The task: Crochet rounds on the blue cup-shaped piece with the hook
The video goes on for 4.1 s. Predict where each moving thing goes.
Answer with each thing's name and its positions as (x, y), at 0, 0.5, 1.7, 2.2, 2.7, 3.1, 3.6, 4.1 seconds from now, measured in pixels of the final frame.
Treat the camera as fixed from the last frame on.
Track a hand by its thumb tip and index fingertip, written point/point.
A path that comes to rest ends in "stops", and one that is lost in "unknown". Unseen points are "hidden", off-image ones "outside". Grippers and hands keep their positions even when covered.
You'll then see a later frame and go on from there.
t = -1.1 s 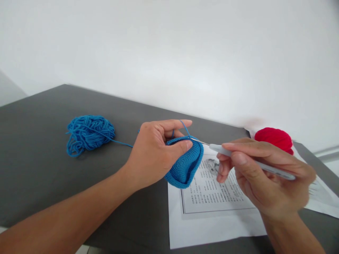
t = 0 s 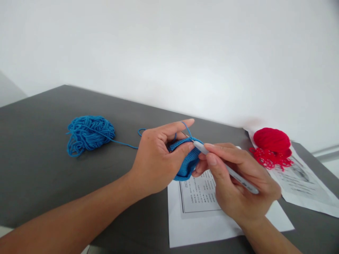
blue cup-shaped crochet piece: (187, 162) (186, 163) (179, 159) (176, 157) (184, 159) (183, 159) (178, 159) (175, 160)
grey crochet hook: (221, 163) (223, 165) (222, 161) (241, 163) (219, 152) (212, 164) (216, 167) (234, 162)
left hand: (195, 142)/(196, 124) (203, 141)/(191, 119) (199, 137)/(188, 117) (190, 140)/(190, 122) (194, 140)/(190, 121) (194, 138)/(189, 120) (202, 136)/(194, 119) (194, 141)/(192, 128)
right hand: (207, 158)/(206, 146) (208, 162)/(208, 147) (215, 165)/(208, 157) (223, 162)/(222, 149) (213, 144)/(208, 138) (201, 159)/(197, 144) (201, 168)/(204, 150) (218, 160)/(216, 149)

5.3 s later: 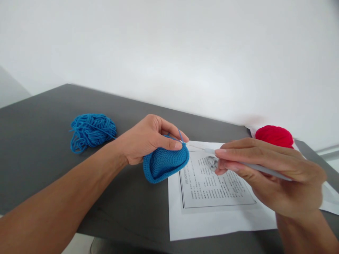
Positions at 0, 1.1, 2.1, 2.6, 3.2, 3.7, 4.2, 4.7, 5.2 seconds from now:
blue cup-shaped crochet piece: (166, 161) (183, 163) (184, 166) (183, 165) (182, 163) (183, 155) (187, 154) (186, 159) (183, 155)
grey crochet hook: (238, 161) (219, 142) (238, 150) (240, 151) (240, 153) (235, 152) (219, 158) (221, 156) (214, 164)
left hand: (187, 148)/(186, 146) (206, 145)/(197, 141) (204, 149)/(198, 132) (204, 147)/(197, 132) (200, 144)/(194, 128) (193, 137)/(191, 123) (191, 139)/(194, 124) (198, 140)/(196, 121) (205, 132)/(195, 116)
right hand: (224, 164)/(218, 150) (221, 139)/(216, 135) (231, 150)/(224, 139) (233, 151)/(227, 140) (229, 153)/(225, 141) (220, 151)/(219, 139) (203, 156)/(201, 143) (208, 156)/(207, 143) (202, 162)/(198, 150)

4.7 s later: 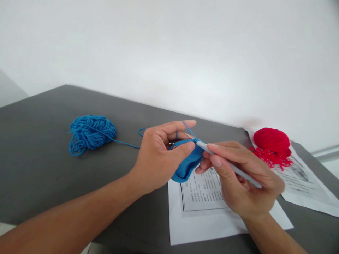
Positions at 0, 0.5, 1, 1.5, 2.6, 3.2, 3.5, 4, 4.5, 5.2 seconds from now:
blue cup-shaped crochet piece: (188, 162) (185, 159) (182, 157) (178, 155) (183, 157) (180, 156) (177, 158) (174, 158) (170, 161) (166, 162)
grey crochet hook: (222, 159) (216, 167) (222, 163) (219, 160) (213, 156) (210, 164) (219, 160) (236, 156) (240, 160) (236, 163)
left hand: (199, 143)/(197, 124) (207, 135)/(196, 119) (203, 136)/(194, 117) (197, 137)/(189, 119) (194, 137)/(191, 120) (201, 135)/(193, 119) (199, 133)/(192, 119) (193, 138)/(192, 126) (189, 145)/(192, 135) (187, 149)/(187, 145)
right hand: (210, 159)/(209, 146) (203, 165)/(200, 154) (209, 162)/(209, 150) (217, 165)/(203, 157) (203, 153)/(200, 139) (199, 164)/(200, 146) (206, 162)/(208, 145) (222, 159)/(223, 145) (225, 165)/(224, 150) (224, 169)/(220, 155)

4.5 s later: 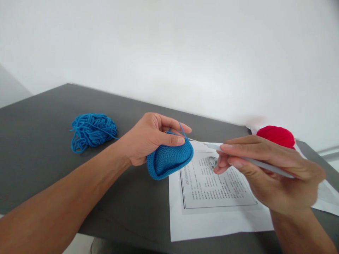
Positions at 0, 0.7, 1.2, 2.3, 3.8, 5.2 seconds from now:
blue cup-shaped crochet piece: (169, 158) (166, 159) (171, 157) (185, 165) (183, 156) (181, 157)
grey crochet hook: (241, 157) (237, 160) (227, 143) (223, 143) (234, 153) (217, 160)
left hand: (189, 142)/(192, 132) (187, 146)/(187, 142) (191, 142)/(191, 136) (208, 149)/(200, 127) (193, 138)/(188, 118) (205, 132)/(194, 117)
right hand: (226, 162)/(225, 147) (224, 166)/(220, 151) (231, 140)/(223, 139) (227, 142)/(221, 136) (217, 154)/(218, 142) (202, 162)/(205, 147)

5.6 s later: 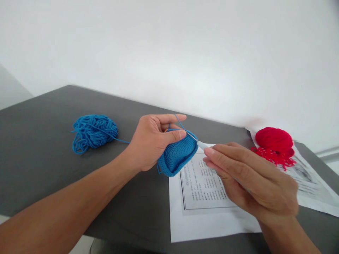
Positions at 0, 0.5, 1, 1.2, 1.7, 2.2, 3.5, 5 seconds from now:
blue cup-shaped crochet piece: (177, 154) (176, 154) (183, 155) (183, 156) (179, 155) (175, 157) (168, 161) (172, 161)
grey crochet hook: (217, 158) (236, 148) (215, 153) (214, 155) (215, 162) (231, 153) (233, 150) hidden
left hand: (195, 134)/(189, 118) (189, 137)/(192, 125) (193, 136)/(190, 120) (195, 135)/(189, 120) (197, 134)/(196, 120) (190, 139)/(193, 128) (188, 148)/(189, 144) (179, 139)/(176, 131)
right hand: (209, 163)/(201, 150) (232, 145)/(225, 140) (206, 147)/(204, 139) (204, 150)/(202, 141) (201, 162)/(204, 145) (217, 156)/(218, 143) (233, 149)/(225, 144) unknown

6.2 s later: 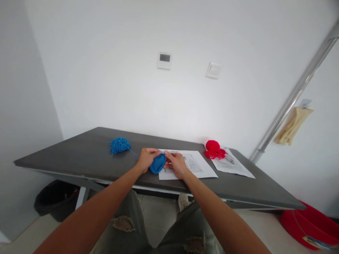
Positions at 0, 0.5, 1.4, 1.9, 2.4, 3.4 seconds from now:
blue cup-shaped crochet piece: (158, 164) (161, 165) (169, 174) (166, 132) (194, 149) hidden
grey crochet hook: (167, 152) (172, 154) (184, 159) (184, 110) (258, 104) hidden
left hand: (160, 149)/(160, 147) (164, 151)/(164, 150) (172, 155)/(172, 153) (172, 116)/(170, 119) (209, 105)/(206, 116) unknown
right hand: (163, 152)/(162, 152) (166, 154)/(165, 153) (177, 152)/(177, 150) (186, 138)/(172, 138) (192, 160)/(187, 147) unknown

